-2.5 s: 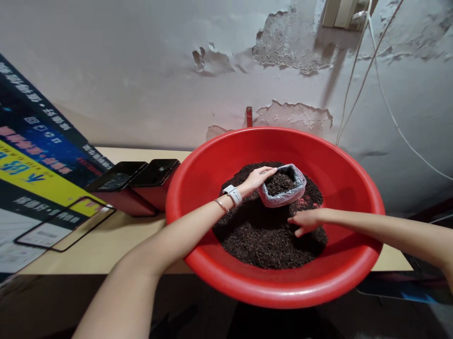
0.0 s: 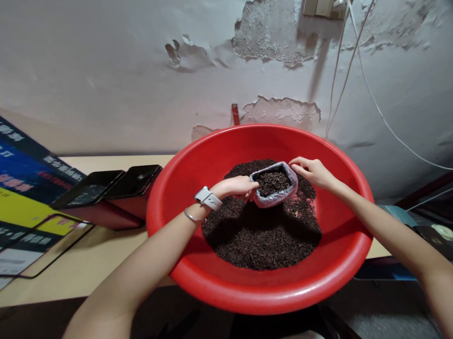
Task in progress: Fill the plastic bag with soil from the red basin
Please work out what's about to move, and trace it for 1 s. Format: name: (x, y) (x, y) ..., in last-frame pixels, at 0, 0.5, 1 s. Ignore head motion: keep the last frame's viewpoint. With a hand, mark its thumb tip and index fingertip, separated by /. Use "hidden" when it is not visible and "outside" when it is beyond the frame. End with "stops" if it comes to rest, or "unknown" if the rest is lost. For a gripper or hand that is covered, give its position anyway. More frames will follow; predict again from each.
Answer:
plastic bag of soil lining a red tin: (274, 185) (274, 185) (291, 187)
left hand: (259, 188)/(251, 202) (260, 188)/(254, 202) (271, 175)/(265, 188)
right hand: (291, 168)/(292, 171) (290, 175)/(291, 182) (311, 176)/(316, 184)

